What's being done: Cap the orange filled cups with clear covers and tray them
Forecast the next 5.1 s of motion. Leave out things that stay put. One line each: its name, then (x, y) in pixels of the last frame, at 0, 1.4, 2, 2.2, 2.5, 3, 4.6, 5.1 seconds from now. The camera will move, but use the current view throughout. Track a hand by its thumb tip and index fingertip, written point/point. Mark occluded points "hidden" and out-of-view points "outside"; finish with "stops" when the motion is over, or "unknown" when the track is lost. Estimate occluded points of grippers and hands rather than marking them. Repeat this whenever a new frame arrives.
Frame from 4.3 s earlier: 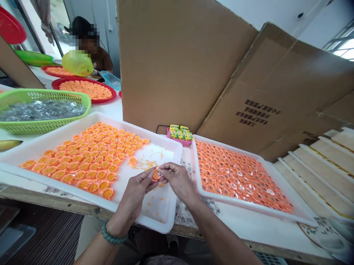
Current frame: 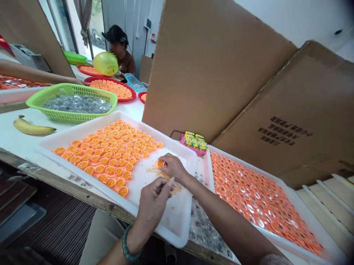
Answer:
orange filled cup: (160, 163) (169, 178) (168, 184) (168, 184) (173, 185) (174, 183) (178, 185) (276, 214)
clear plastic cover: hidden hidden hidden hidden (205, 203) (201, 198) (182, 185) (279, 214)
left hand: (171, 181)/(173, 187) (175, 181)/(172, 173) (182, 191)/(171, 182) (183, 190)/(174, 181) (180, 183)/(178, 181) (179, 181)/(177, 178) (185, 189)/(175, 175) unknown
right hand: (160, 168)/(158, 162) (201, 189)/(194, 186) (192, 205)/(189, 206) (195, 203)/(191, 202) (205, 201)/(204, 196) (203, 195)/(203, 189) (182, 189)/(179, 183) (269, 212)/(273, 212)

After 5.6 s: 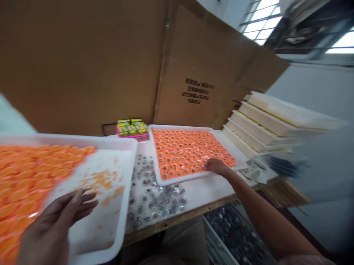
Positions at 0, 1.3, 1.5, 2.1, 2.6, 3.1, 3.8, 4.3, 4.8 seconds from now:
orange filled cup: (89, 150) (94, 165) (69, 195) (74, 195) (79, 196) (84, 198) (83, 198) (80, 198) (85, 199)
clear plastic cover: hidden hidden hidden hidden hidden hidden hidden (129, 200) (118, 197)
right hand: (204, 167)/(208, 169) (88, 171)/(84, 166) (70, 197)/(59, 196) (80, 204)/(69, 198) (83, 201)/(77, 201) (145, 204)/(143, 206) (148, 199)/(145, 203) (129, 198)/(131, 189) (119, 196)/(123, 186)

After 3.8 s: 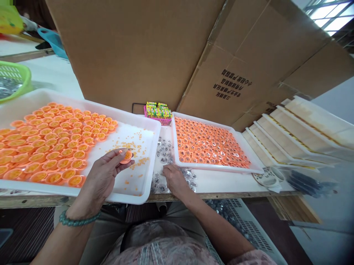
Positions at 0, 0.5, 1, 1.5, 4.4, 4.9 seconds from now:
orange filled cup: (126, 156) (124, 155) (128, 157) (130, 157) (228, 158) (227, 159)
clear plastic cover: hidden (159, 168) (153, 162) (132, 155) (228, 158) (228, 159)
left hand: (127, 152)/(128, 153) (126, 151)/(128, 153) (128, 152)/(131, 153) (129, 152)/(135, 148) unknown
right hand: (167, 174)/(163, 176) (160, 166)/(161, 160) (155, 162)/(157, 156) (136, 153)/(137, 152) (227, 158)/(225, 160) (229, 162)/(226, 160)

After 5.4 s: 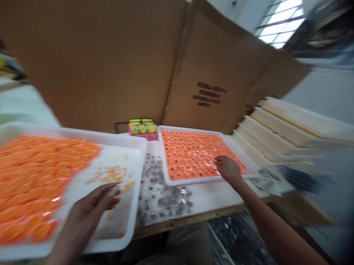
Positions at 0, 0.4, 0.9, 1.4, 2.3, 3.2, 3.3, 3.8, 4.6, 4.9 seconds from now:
orange filled cup: hidden hidden (96, 159) (92, 182) (102, 190) (104, 190) (101, 193) stops
clear plastic cover: hidden hidden hidden hidden hidden hidden hidden hidden (146, 188) (137, 183)
left hand: (118, 193)/(117, 188) (113, 194)/(115, 204) (107, 191)/(113, 203) (78, 185)/(84, 175) (101, 185)/(106, 185) stops
right hand: (215, 162)/(214, 161) (106, 157)/(103, 156) (95, 163)/(95, 158) (99, 185)/(89, 171) (137, 179)/(131, 176) (156, 200)/(152, 197) (157, 198)/(153, 199) (151, 194)/(149, 196) (147, 187)/(144, 187) (138, 188)/(138, 176)

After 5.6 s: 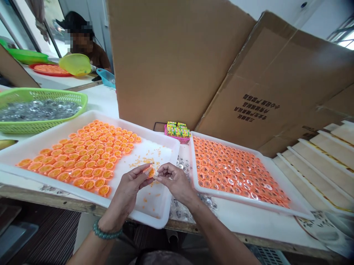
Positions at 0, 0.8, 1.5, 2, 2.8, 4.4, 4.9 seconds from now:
orange filled cup: (149, 172) (150, 174) (151, 175) (152, 177) (154, 174) (220, 175) (272, 198)
clear plastic cover: (157, 174) (167, 176) (152, 173) (152, 175) (154, 174) (221, 174) (272, 197)
right hand: (157, 177)/(157, 172) (167, 177)/(167, 171) (153, 172)/(153, 168) (152, 172)/(152, 169) (155, 183)/(153, 167) (222, 174)/(216, 169) (270, 196)/(273, 200)

